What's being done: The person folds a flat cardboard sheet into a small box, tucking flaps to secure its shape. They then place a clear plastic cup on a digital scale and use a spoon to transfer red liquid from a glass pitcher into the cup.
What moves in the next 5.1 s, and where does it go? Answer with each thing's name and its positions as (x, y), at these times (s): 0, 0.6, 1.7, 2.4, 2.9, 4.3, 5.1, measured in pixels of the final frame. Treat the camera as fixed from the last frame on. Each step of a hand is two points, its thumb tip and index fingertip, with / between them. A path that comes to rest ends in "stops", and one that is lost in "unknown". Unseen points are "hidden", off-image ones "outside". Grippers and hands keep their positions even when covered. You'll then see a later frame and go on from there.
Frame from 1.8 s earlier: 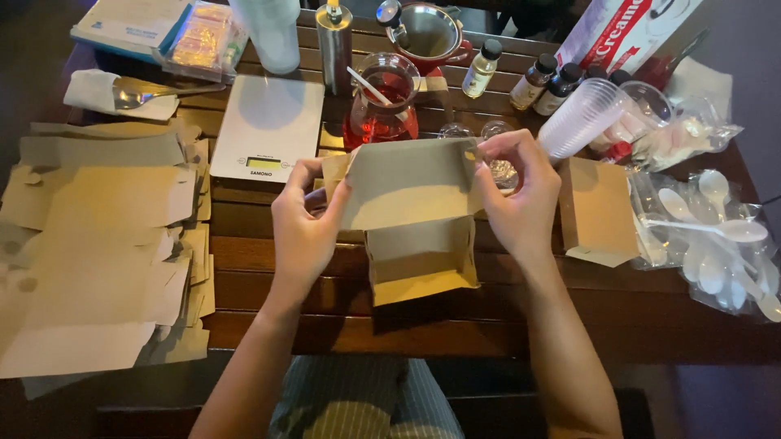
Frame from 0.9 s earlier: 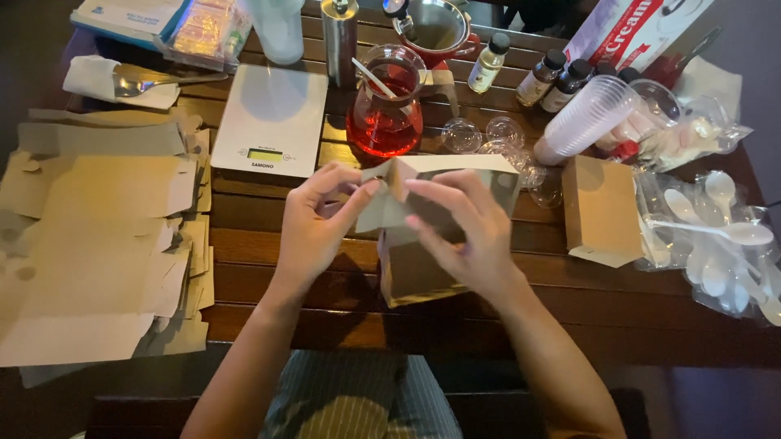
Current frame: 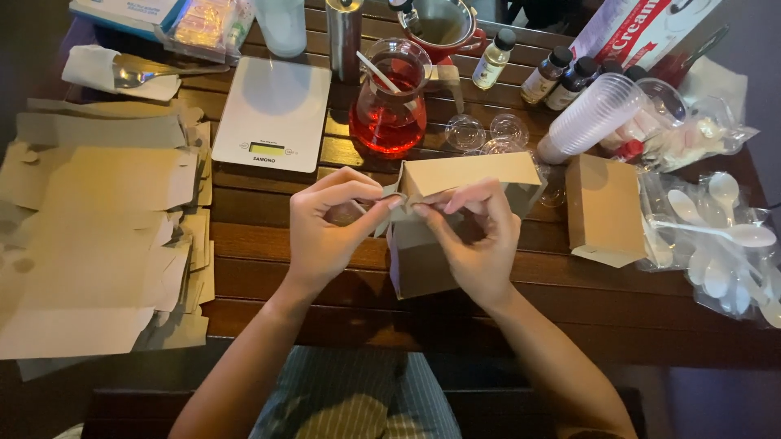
open brown cardboard clamshell box: (454, 217) (462, 217) (461, 213) (459, 210) (454, 218) (390, 216) (322, 205)
left hand: (402, 204)/(390, 198) (399, 202)/(392, 195) (403, 217)/(393, 201) (415, 218)/(399, 206) (402, 212)/(393, 209) (365, 194)/(347, 153) (278, 174)/(276, 129)
right hand: (417, 206)/(449, 209) (412, 214)/(421, 210) (411, 218)/(416, 197) (421, 215)/(418, 214) (416, 216)/(415, 206) (411, 228)/(410, 212) (432, 198)/(424, 189)

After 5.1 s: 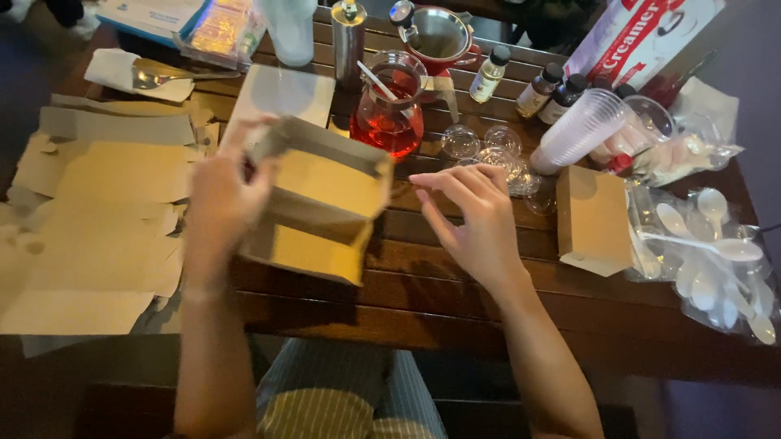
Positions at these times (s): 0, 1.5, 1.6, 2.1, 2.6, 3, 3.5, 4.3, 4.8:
open brown cardboard clamshell box: (317, 200) (211, 100) (203, 89) (203, 86) (249, 97) (270, 116) stops
white digital scale: (283, 104) (283, 104) (274, 118) (277, 150) (326, 230) (376, 277) (383, 281) stops
small clear plastic cup: (602, 110) (602, 110) (602, 110) (602, 110) (602, 110) (602, 110) (602, 110) (604, 109) (631, 114)
left hand: (277, 168)/(277, 127) (153, 103)/(134, 72) (146, 97)/(125, 65) (154, 95)/(130, 64) (192, 105)/(188, 74) (219, 119)/(208, 86) (208, 113)/(201, 74) (285, 112)/(305, 94) (293, 112)/(310, 101)
right hand: (420, 195)/(412, 185) (316, 193)/(306, 153) (302, 180)/(289, 144) (327, 204)/(296, 182) (377, 291)/(348, 268) (406, 351)/(390, 322) (537, 191)/(532, 176) (590, 106)/(634, 89) (610, 91)/(669, 79)

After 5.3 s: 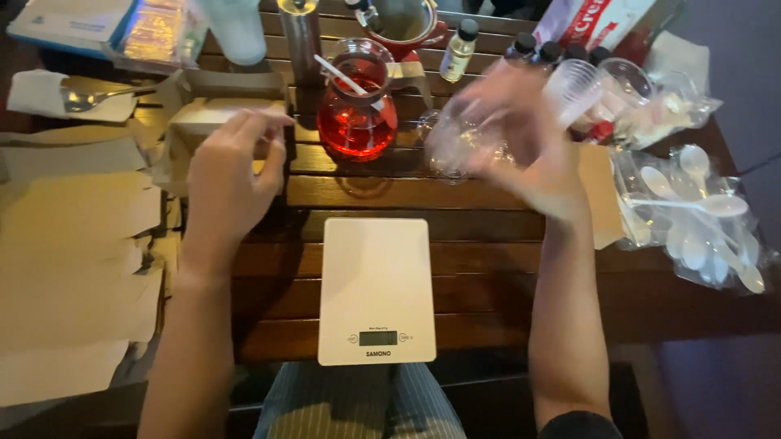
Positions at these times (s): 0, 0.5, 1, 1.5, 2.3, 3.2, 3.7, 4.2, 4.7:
white digital scale: (377, 289) (377, 289) (377, 289) (377, 289) (370, 290) (340, 262) stops
small clear plastic cup: (470, 137) (386, 268) (384, 263) (328, 254) (328, 254) (328, 254) (328, 254) (328, 254) (346, 254)
glass pitcher: (358, 101) (358, 101) (358, 101) (358, 101) (366, 116) (440, 202) (449, 231) stops
left hand: (276, 140)/(290, 128) (289, 149)/(298, 137) (303, 157)/(309, 147) (344, 210)/(347, 207) (335, 250)/(345, 216) (292, 222)/(308, 198) (308, 202)/(317, 178) (311, 166)/(310, 164) (352, 270)/(348, 217)
right hand: (463, 156)/(473, 117) (402, 295)/(350, 238) (389, 292)/(338, 231) (417, 130)/(429, 89) (412, 115)/(411, 100) (490, 157)/(487, 163) (506, 205)/(500, 213) (508, 176)/(499, 150) (425, 237)/(417, 209)

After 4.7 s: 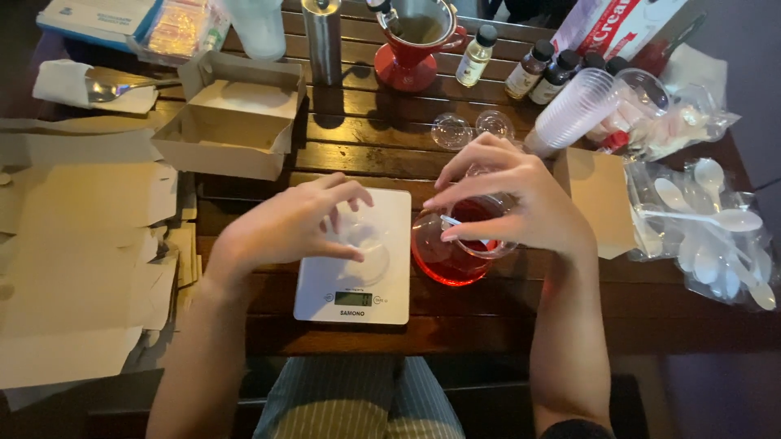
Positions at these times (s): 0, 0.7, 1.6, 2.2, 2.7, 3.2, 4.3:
small clear plastic cup: (359, 252) (389, 223) (394, 225) (394, 232) stops
white plastic spoon: (454, 224) (484, 210) (460, 218) (466, 208) (493, 209) (503, 177) (488, 171)
left hand: (364, 269)/(361, 216) (394, 257)/(396, 188) (394, 257)/(402, 198) (393, 261)/(397, 207) stops
right hand: (440, 240)/(432, 211) (476, 181)/(470, 179) (476, 206)/(446, 189) (481, 187)/(470, 198) (540, 151)/(521, 189) (569, 117)/(555, 140) (590, 125)/(549, 139)

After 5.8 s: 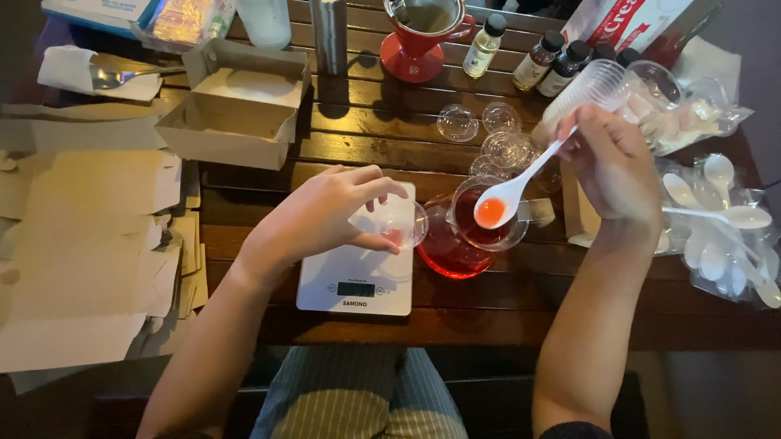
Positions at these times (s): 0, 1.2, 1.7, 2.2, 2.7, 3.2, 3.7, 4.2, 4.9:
white plastic spoon: (525, 178) (460, 173) (541, 168) (469, 206) (504, 195) (499, 160) (465, 170) (464, 181) (478, 200)
right hand: (583, 109)/(562, 140) (545, 130)/(502, 155) (658, 103)/(610, 138) (507, 190)/(485, 200) (557, 122)/(530, 158) (574, 104)/(540, 127) (544, 117)/(507, 138) (554, 147)/(519, 168) (515, 170)/(500, 189)

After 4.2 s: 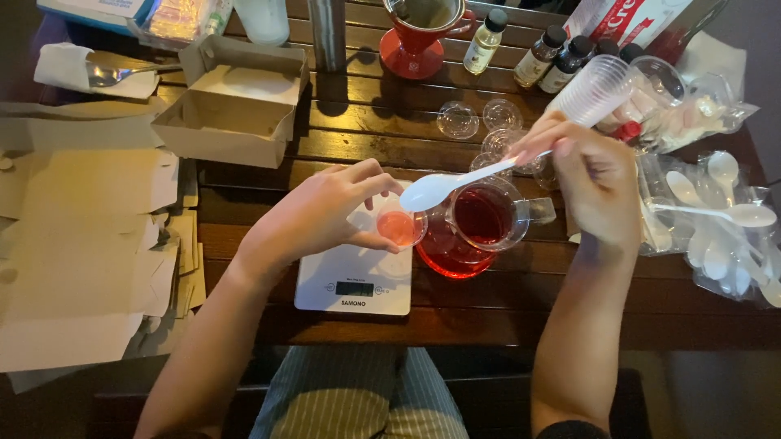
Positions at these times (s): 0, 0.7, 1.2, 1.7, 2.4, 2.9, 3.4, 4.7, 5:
white plastic spoon: (464, 178) (478, 198) (493, 202) (513, 164) (464, 168) (480, 166) (485, 200) (480, 158) (463, 166)
right hand: (556, 143)/(520, 165) (515, 168)/(500, 187) (531, 150)/(506, 180) (592, 104)/(561, 128) (542, 115)/(507, 143) (584, 129)/(540, 150) (527, 170)/(504, 190) (568, 111)/(528, 135) (555, 120)/(513, 144)

